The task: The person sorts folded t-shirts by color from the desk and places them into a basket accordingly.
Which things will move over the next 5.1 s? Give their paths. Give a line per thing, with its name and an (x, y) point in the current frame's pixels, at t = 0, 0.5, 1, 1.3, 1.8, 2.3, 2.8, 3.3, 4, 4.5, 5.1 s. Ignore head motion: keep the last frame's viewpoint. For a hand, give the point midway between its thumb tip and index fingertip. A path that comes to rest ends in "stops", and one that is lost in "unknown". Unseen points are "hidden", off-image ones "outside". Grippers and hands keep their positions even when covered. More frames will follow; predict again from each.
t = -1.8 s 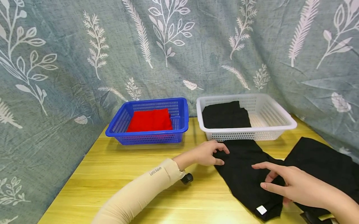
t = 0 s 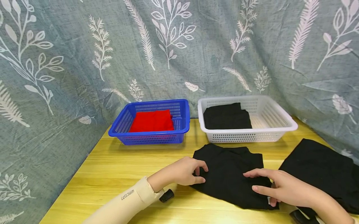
folded black t-shirt with white tag: (232, 177) (228, 176) (228, 176) (228, 176) (224, 180) (222, 183) (222, 174) (225, 160) (236, 136) (244, 120) (245, 107)
left hand: (208, 175) (203, 169) (201, 162) (204, 162) (208, 169) (207, 174) (208, 165) (209, 151) (218, 130) (226, 117) (229, 106)
right hand: (250, 178) (254, 175) (257, 172) (249, 172) (238, 175) (235, 179) (237, 169) (245, 154) (257, 129) (263, 112) (264, 100)

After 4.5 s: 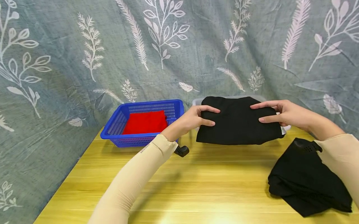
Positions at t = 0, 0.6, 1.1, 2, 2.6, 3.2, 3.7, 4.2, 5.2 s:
folded black t-shirt with white tag: (238, 121) (239, 108) (237, 110) (228, 119) stops
folded black t-shirt: (308, 179) (308, 179) (308, 179) (308, 179) (308, 179) (308, 179) (308, 179) (308, 177) (265, 182)
left hand: (220, 118) (223, 107) (221, 109) (211, 114) (222, 125) (244, 150) (269, 183) (268, 187) (220, 169)
right hand: (257, 113) (257, 101) (256, 103) (265, 104) (279, 109) (298, 123) unknown

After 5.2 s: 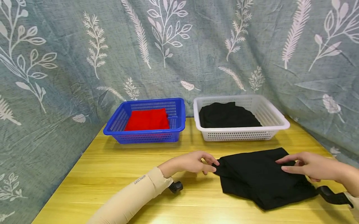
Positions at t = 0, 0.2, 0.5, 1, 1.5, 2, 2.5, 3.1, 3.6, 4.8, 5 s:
folded black t-shirt: (264, 178) (249, 179) (233, 179) (222, 178) (222, 178) (222, 178) (223, 178) (225, 179) (226, 180) (230, 162) (234, 154)
left hand: (220, 166) (208, 162) (196, 160) (186, 156) (191, 157) (196, 161) (198, 163) (200, 164) (204, 165) (207, 149) (209, 142)
right hand: (280, 164) (269, 167) (255, 170) (249, 166) (255, 159) (249, 162) (245, 164) (244, 163) (242, 164) (249, 149) (253, 141)

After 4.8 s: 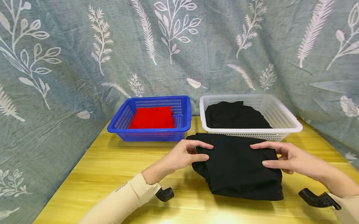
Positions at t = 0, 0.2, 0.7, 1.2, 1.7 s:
folded black t-shirt: (238, 166) (243, 157) (249, 134) (249, 117) hidden
left hand: (214, 151) (217, 144) (224, 123) (229, 111) unknown
right hand: (259, 153) (264, 145) (268, 122) (266, 107) unknown

